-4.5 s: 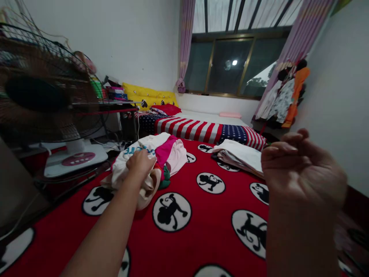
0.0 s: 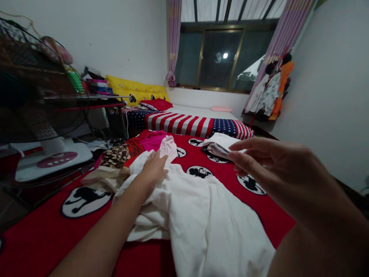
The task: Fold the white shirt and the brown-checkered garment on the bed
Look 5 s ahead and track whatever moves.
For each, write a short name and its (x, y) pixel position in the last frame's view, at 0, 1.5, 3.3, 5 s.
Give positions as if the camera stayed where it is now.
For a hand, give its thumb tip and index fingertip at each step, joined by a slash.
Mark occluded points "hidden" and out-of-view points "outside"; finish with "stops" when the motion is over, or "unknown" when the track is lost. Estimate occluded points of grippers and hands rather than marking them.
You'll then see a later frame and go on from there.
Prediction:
white T-shirt with teal lettering: (193, 215) (199, 181) (199, 232) (188, 223)
left hand: (165, 171)/(167, 157) (179, 130)/(176, 121) unknown
right hand: (234, 158)/(238, 150) (252, 159)/(262, 151) outside (213, 175)/(213, 174)

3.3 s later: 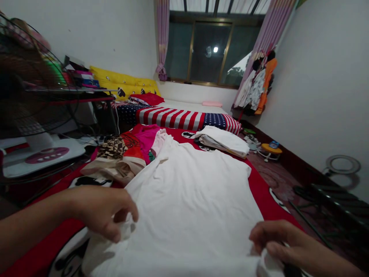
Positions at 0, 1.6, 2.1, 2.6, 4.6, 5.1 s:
white T-shirt with teal lettering: (193, 204) (183, 200) (198, 200) (198, 199) (198, 206) (196, 203)
right hand: (261, 241)/(252, 238) (204, 159)/(204, 159) (264, 152)/(267, 156) (230, 162)/(232, 160) (278, 198)/(285, 207) (266, 175)/(266, 176)

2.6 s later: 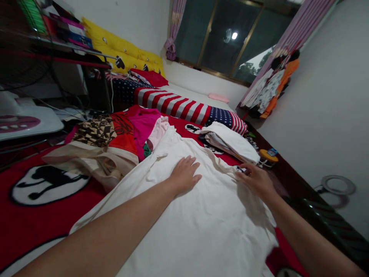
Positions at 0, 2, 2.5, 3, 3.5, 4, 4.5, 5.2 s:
white T-shirt with teal lettering: (196, 209) (193, 212) (192, 212) (194, 211) (189, 206) (193, 204) (190, 200) (196, 201)
right hand: (239, 172)/(241, 169) (290, 224)/(296, 236) (277, 193)/(274, 192) unknown

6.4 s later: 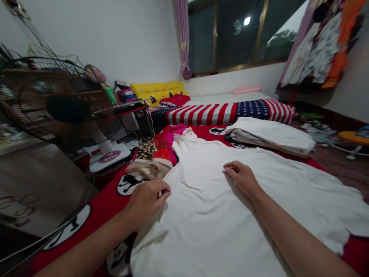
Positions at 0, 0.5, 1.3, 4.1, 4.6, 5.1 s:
white T-shirt with teal lettering: (228, 204) (226, 205) (223, 204) (256, 197) (259, 199) (252, 195)
left hand: (169, 193)/(170, 196) (138, 228)/(119, 250) (149, 198)/(151, 200) (250, 276)/outside (233, 183)/(229, 163) (237, 186)/(232, 170)
right hand: (226, 168)/(224, 168) (225, 168)/(223, 168) (225, 168)/(223, 168) (245, 152)/(246, 151) (258, 155)/(253, 145) (241, 147)/(238, 141)

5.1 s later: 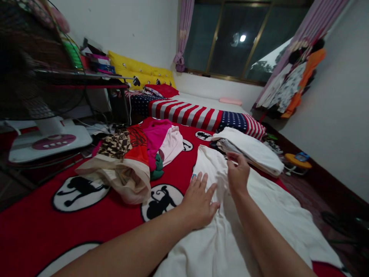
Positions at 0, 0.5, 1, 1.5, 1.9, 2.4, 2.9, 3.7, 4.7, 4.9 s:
white T-shirt with teal lettering: (234, 214) (230, 203) (235, 205) (235, 218) (234, 220) (231, 251) (233, 265) (232, 253) (245, 257) (244, 248)
left hand: (221, 204)/(216, 184) (221, 204)/(215, 184) (222, 203)/(215, 182) (220, 203)/(216, 184) (221, 203)/(216, 183) (217, 198)/(214, 182) (179, 217)/(178, 222) outside (206, 231)/(208, 227) (197, 230)/(190, 230)
right hand: (230, 160)/(227, 153) (202, 144)/(202, 144) (209, 147)/(210, 145) (235, 165)/(240, 171) (242, 167)/(248, 166) (224, 244)/(217, 240) (205, 186)/(198, 180) (196, 170)/(194, 169) outside outside

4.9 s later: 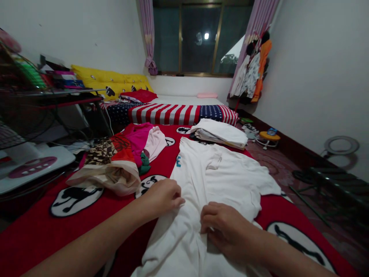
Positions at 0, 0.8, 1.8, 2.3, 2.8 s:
white T-shirt with teal lettering: (212, 197) (210, 190) (217, 197) (217, 200) (204, 198)
left hand: (183, 199)/(178, 201) (174, 186)/(177, 181) (204, 180)/(203, 167) (205, 180)/(204, 167) (199, 169)/(197, 156)
right hand: (217, 236)/(203, 238) (184, 157)/(184, 149) (247, 162)/(251, 165) (267, 173)/(271, 174) (214, 134)/(215, 132)

